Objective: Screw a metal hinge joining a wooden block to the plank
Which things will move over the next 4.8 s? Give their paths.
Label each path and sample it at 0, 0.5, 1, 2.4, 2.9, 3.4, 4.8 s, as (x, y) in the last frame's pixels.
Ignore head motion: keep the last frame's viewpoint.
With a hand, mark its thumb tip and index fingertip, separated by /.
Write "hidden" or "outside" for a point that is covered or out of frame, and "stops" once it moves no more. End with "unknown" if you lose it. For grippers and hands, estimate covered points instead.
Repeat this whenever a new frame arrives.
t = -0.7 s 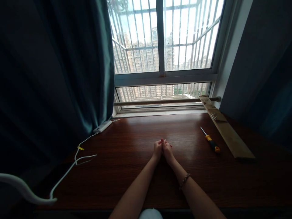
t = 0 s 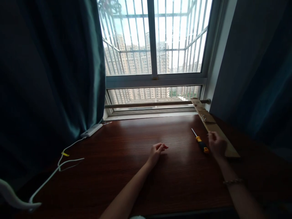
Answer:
long wooden plank: (213, 126) (213, 128) (213, 127) (155, 132) (155, 131) (158, 132) (163, 135)
small wooden block with metal hinge: (207, 117) (207, 118) (207, 118) (155, 120) (155, 121) (157, 120) (162, 123)
left hand: (165, 144)/(168, 147) (213, 135)/(213, 137) (216, 136)/(220, 136) (156, 150)/(158, 144) (157, 150)/(158, 145) (157, 151)/(159, 145) (162, 156)/(162, 150)
right hand: (210, 134)/(209, 136) (230, 140)/(230, 145) (228, 140)/(229, 146) unknown

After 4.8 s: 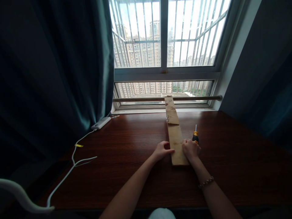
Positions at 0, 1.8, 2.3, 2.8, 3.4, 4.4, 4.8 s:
small wooden block with metal hinge: (172, 118) (172, 118) (173, 118) (172, 115) (163, 115) (160, 118) (159, 119)
yellow and black screwdriver: (195, 136) (205, 102) (203, 106) (203, 106) (187, 130) (188, 113) (187, 113)
left hand: (175, 151)/(173, 145) (168, 137)/(167, 136) (174, 124)/(172, 116) (172, 119)/(172, 118) (163, 119)/(165, 118) (165, 119)/(166, 119) (165, 120)/(166, 120)

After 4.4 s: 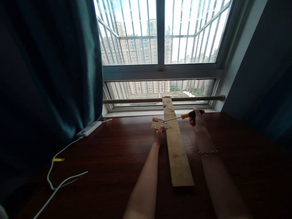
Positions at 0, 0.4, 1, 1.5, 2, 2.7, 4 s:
yellow and black screwdriver: (188, 115) (187, 116) (186, 116) (184, 113) (181, 113) stops
right hand: (194, 108)/(192, 113) (192, 109)/(191, 114) (190, 110)/(189, 114) (182, 112)/(184, 114) (177, 113)/(182, 114) (176, 112)/(180, 113) (176, 114)/(179, 114)

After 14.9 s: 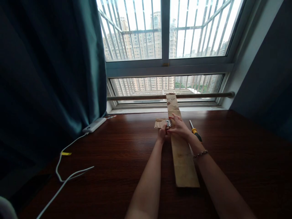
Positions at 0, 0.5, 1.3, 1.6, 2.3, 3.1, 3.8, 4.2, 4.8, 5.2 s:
left hand: (167, 123)/(168, 126) (166, 123)/(168, 127) (169, 122)/(166, 120) stops

